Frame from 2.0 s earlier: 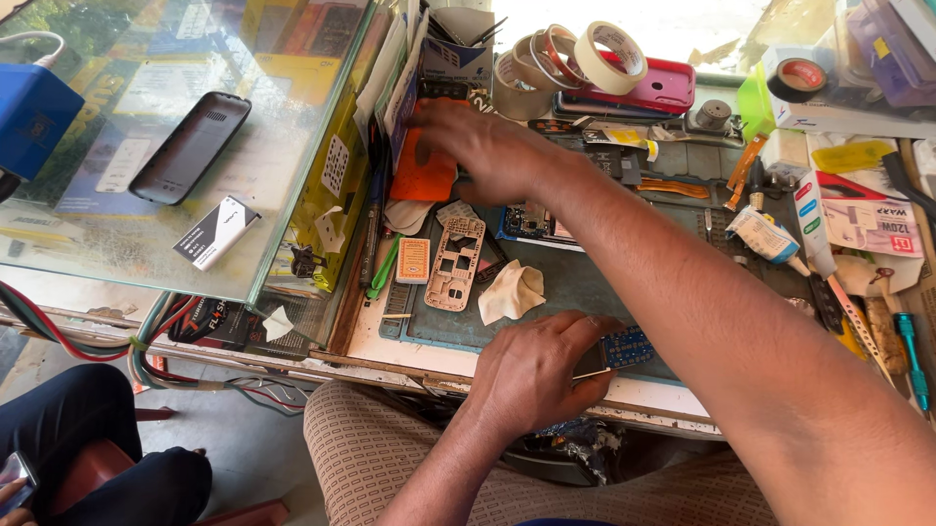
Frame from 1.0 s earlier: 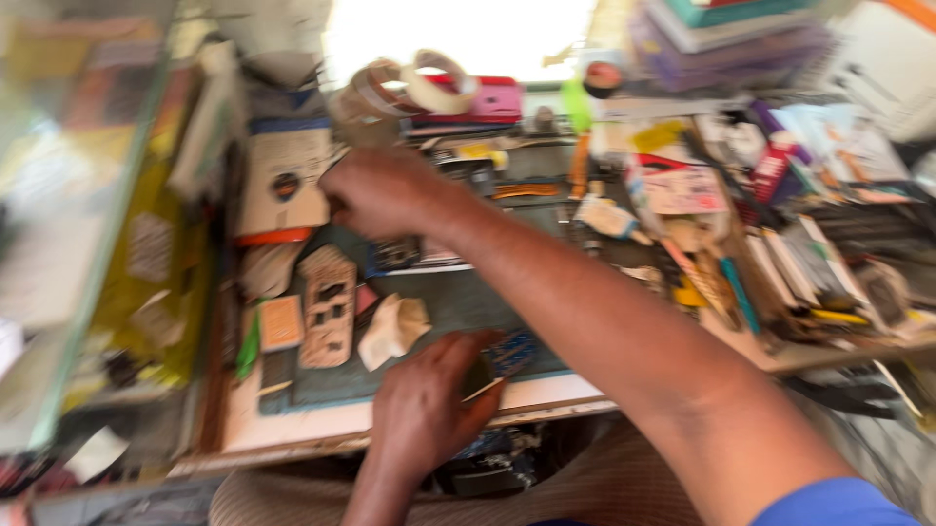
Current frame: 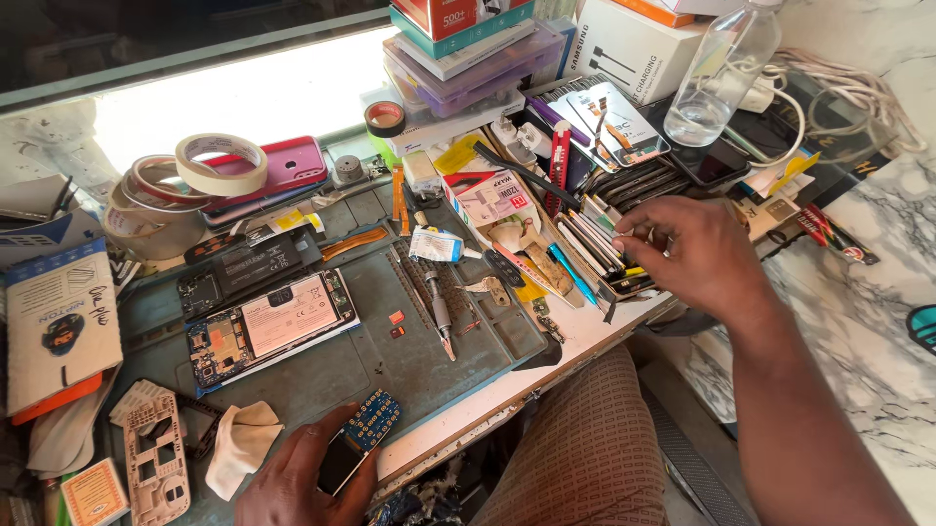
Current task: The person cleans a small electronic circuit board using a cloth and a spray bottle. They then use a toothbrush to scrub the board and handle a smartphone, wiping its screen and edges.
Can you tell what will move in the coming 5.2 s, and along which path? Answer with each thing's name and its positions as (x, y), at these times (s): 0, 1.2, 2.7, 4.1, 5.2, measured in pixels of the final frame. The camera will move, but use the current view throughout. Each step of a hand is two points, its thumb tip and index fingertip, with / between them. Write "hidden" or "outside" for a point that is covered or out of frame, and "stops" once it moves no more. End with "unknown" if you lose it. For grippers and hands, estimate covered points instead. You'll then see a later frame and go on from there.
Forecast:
off-white cleaning cloth: (241, 444) (241, 444) (241, 444) (413, 408) (421, 431)
long flat black strip: (526, 174) (515, 146) (522, 177) stops
left hand: (378, 452)/(352, 399) (377, 452)/(351, 400) (361, 473)/(340, 425) (357, 468)/(334, 420) (357, 450)/(334, 404)
right hand: (623, 243)/(627, 229) (554, 184)/(564, 168) (423, 307)/(421, 288) (407, 415)/(392, 406) (396, 451)/(385, 412)

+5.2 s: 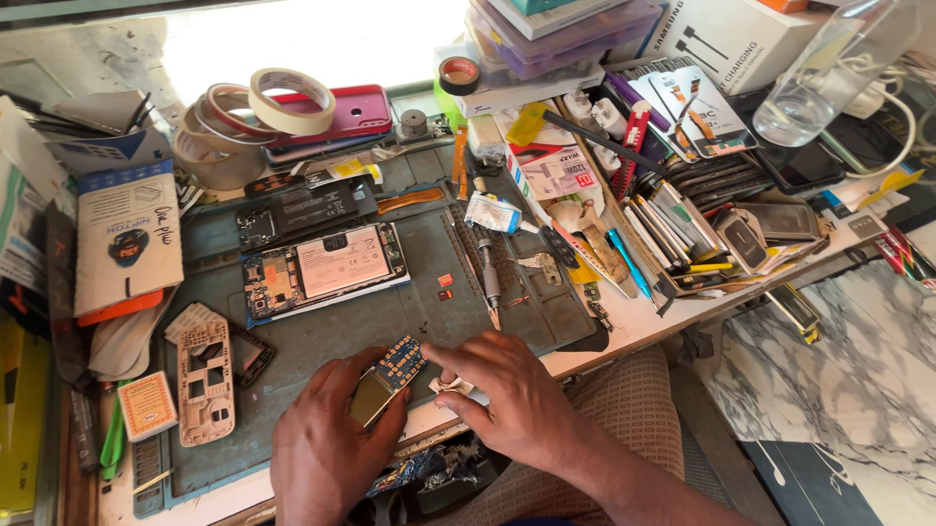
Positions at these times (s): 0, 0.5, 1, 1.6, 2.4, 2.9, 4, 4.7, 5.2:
small blue phone circuit board with screen: (386, 380) (384, 378) (385, 380) (380, 384) (384, 382) (388, 381) (375, 393) stops
off-white cleaning cloth: (456, 386) (465, 388) (431, 370) hidden hidden hidden hidden hidden hidden
left hand: (400, 392)/(381, 345) (397, 392)/(381, 343) (404, 391)/(384, 346) (398, 398)/(378, 351) (396, 398)/(376, 355) (394, 398)/(372, 357) (390, 399)/(368, 363) (389, 396)/(368, 361) (391, 395)/(368, 355)
right hand: (437, 400)/(430, 360) (441, 388)/(430, 369) (428, 379)/(412, 362) (423, 387)/(416, 373) (425, 376)/(416, 367) (425, 360)/(419, 342) (393, 372)/(398, 364) (390, 376)/(391, 366) (397, 371)/(396, 366)

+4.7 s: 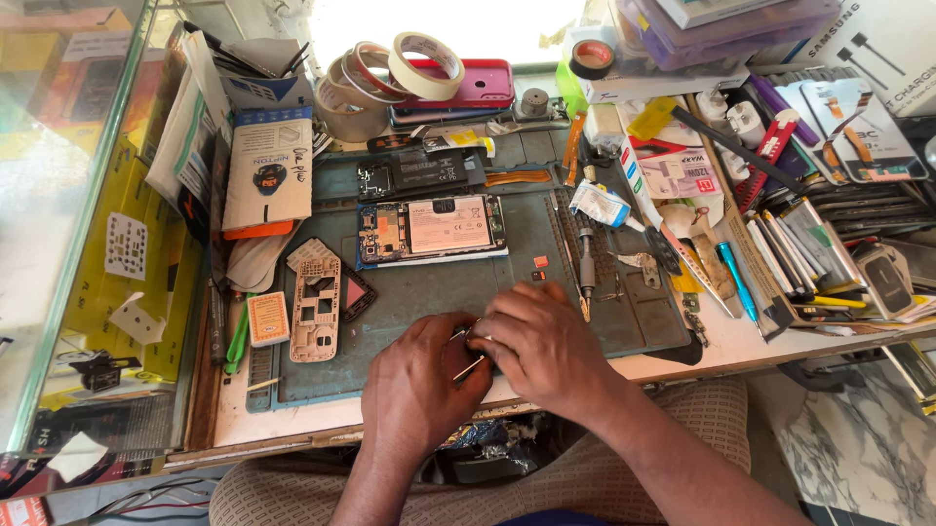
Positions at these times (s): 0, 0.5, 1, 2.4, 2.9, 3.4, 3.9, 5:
small blue phone circuit board with screen: (468, 352) (466, 351) (470, 344) outside outside outside outside outside
left hand: (480, 357)/(466, 320) (482, 356)/(467, 315) (489, 354)/(475, 317) outside outside outside outside outside
right hand: (484, 338)/(486, 330) (490, 336)/(489, 331) (503, 332)/(495, 326) outside outside outside outside outside

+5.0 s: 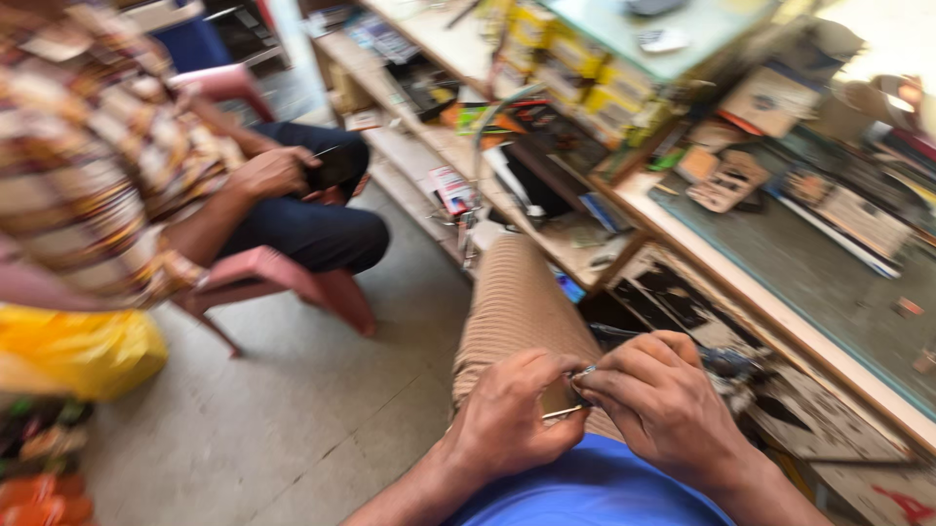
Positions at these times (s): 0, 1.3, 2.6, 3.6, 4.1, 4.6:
small blue phone circuit board with screen: (566, 392) (793, 314) (768, 314) (775, 318) stops
left hand: (581, 412)/(579, 366) (775, 332)/(800, 291) (775, 332)/(773, 306) (780, 338)/(779, 310) stops
right hand: (597, 399)/(586, 381) (820, 352)/(819, 333) (781, 350)/(782, 339) (781, 354)/(778, 332) (775, 356)/(773, 337) (789, 351)/(786, 336)

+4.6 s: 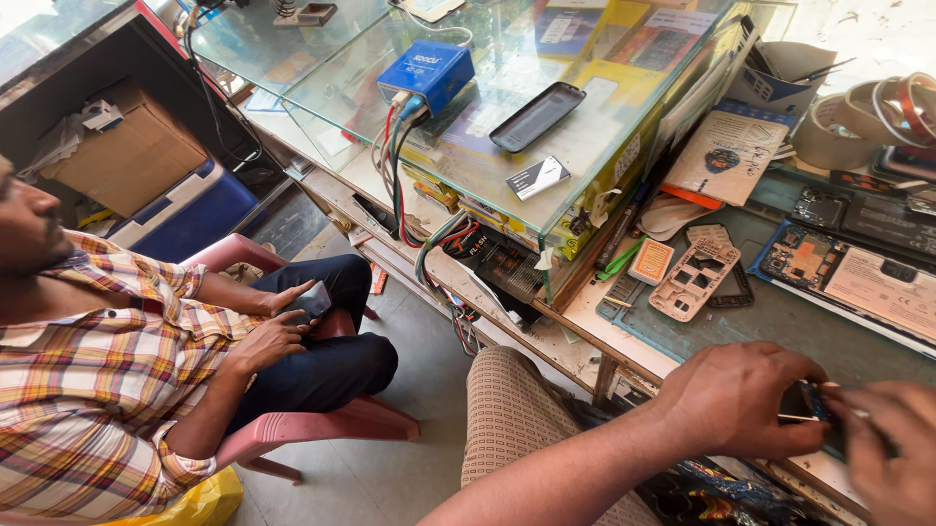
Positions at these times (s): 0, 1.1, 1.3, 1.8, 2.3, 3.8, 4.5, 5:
small blue phone circuit board with screen: (803, 400) (784, 403) (788, 398) (793, 402) (795, 403) (805, 406) (799, 409) (791, 400)
left hand: (817, 433)/(808, 387) (792, 423)/(793, 377) (787, 422)/(793, 374) (790, 425)/(797, 377) (795, 425)/(798, 378) (807, 436)/(806, 382) (803, 435)/(800, 378) (787, 426)/(791, 378)
right hand: (855, 411)/(845, 393) (814, 410)/(810, 395) (818, 427)/(812, 409) (822, 431)/(813, 415) (840, 444)/(833, 428) (855, 411)/(843, 397) (853, 420)/(845, 407) (835, 433)/(828, 421)

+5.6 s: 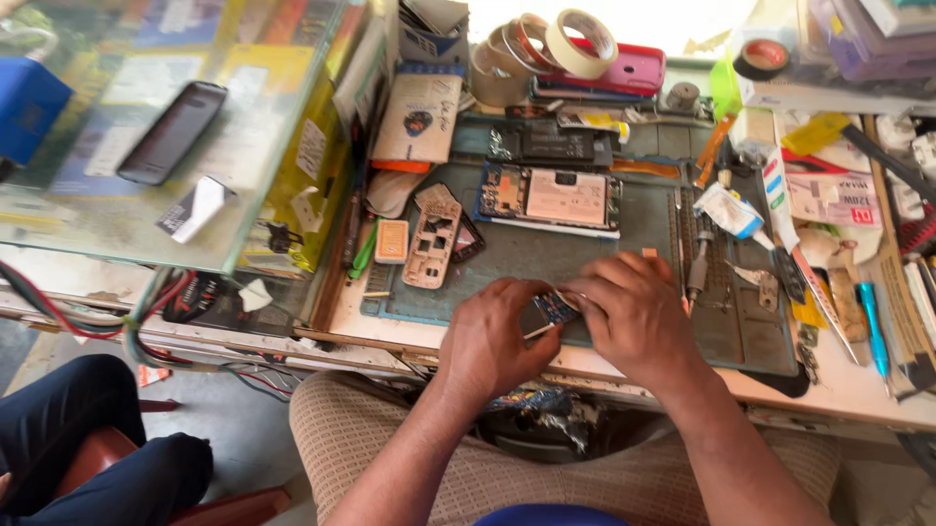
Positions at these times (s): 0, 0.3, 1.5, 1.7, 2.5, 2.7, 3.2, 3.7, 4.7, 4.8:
small blue phone circuit board with screen: (547, 313) (538, 316) (548, 311) (547, 312) (548, 308) (553, 309) (557, 322) stops
left hand: (552, 330)/(542, 287) (554, 331)/(542, 289) (552, 329)/(544, 290) (553, 326)/(545, 290) (551, 330)/(542, 283) (554, 330)/(547, 288) (554, 350)/(555, 297) (563, 370)/(558, 289) (500, 290)/(538, 282) (500, 288)/(536, 283)
right hand: (577, 309)/(565, 301) (577, 308)/(569, 299) (588, 309)/(581, 298) (589, 307)/(580, 296) (689, 210)/(706, 198) (680, 235)/(679, 216) (583, 346)/(578, 272) (592, 346)/(588, 286) (575, 373)/(579, 308) (574, 372)/(578, 310)

